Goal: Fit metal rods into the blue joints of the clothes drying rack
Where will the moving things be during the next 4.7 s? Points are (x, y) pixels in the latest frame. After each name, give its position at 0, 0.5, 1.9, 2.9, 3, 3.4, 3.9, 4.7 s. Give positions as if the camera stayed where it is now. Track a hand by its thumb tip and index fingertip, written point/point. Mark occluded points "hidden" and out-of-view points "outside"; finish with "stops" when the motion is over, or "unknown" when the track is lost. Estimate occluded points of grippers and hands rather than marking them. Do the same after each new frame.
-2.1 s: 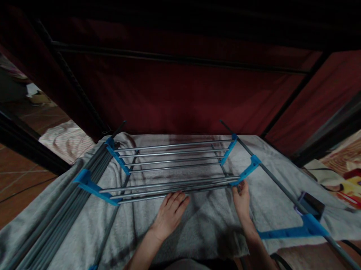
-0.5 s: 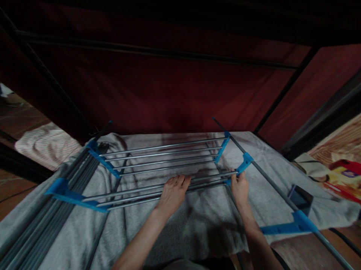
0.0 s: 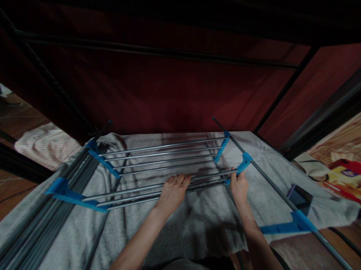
left hand: (184, 184)/(190, 178) (184, 184)/(190, 179) (186, 185)/(188, 177) (177, 185)/(172, 186) (177, 184)/(172, 186) (177, 184)/(173, 185) (164, 187)/(159, 186) (164, 186)/(159, 188)

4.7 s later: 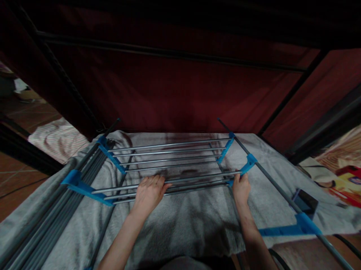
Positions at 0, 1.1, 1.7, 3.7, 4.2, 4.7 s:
left hand: (169, 183)/(164, 184) (170, 184)/(163, 185) (170, 184)/(165, 182) (179, 193)/(182, 185) (206, 187)/(209, 182) (202, 195)/(211, 188)
right hand: (239, 174)/(237, 175) (238, 173)/(237, 175) (236, 175)/(236, 175) (229, 183)/(231, 178) (228, 188)/(229, 179) (228, 188)/(230, 180)

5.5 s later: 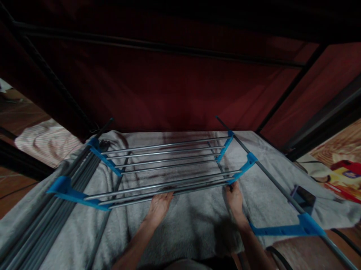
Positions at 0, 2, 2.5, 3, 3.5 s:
drying rack with blue joints: (172, 166) (165, 171) stops
left hand: (171, 198)/(173, 195) (104, 133)/(104, 141) (102, 138)/(107, 148) (103, 137)/(109, 147) unknown
right hand: (229, 187)/(230, 181) (161, 157)/(154, 151) (153, 151)/(150, 149) (154, 149)/(151, 146) (153, 149)/(151, 146)

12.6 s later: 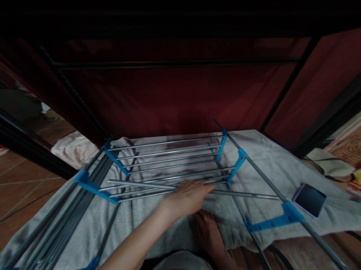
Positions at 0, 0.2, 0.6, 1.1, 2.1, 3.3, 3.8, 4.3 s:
silver metal rod: (195, 190) (191, 200) (190, 210) (179, 209) (168, 198) (168, 184) stops
left hand: (203, 195)/(212, 195) (193, 209)/(204, 207) (191, 220)/(199, 213) (179, 220)/(189, 206) (178, 197)/(183, 190) (181, 181)/(184, 176) stops
right hand: (201, 224)/(192, 214) (202, 222)/(196, 215) (207, 216)/(208, 215) (215, 209)/(217, 205) (222, 171)/(222, 172) (228, 163)/(227, 165) (243, 170)/(246, 165) (241, 168)/(241, 163)

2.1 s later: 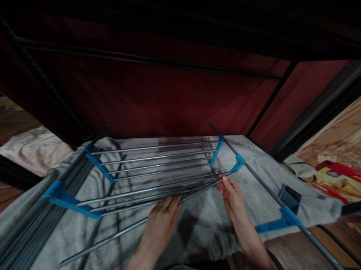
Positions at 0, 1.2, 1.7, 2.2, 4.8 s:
silver metal rod: (166, 209) (166, 192) (166, 192) (164, 193) (167, 220)
left hand: (176, 206)/(182, 199) (181, 189)/(183, 183) (182, 188)/(183, 183) (181, 188)/(182, 183) (174, 224)/(175, 213)
right hand: (223, 177)/(221, 178) (228, 169)/(227, 171) (240, 176)/(242, 170) (239, 173)/(238, 168) unknown

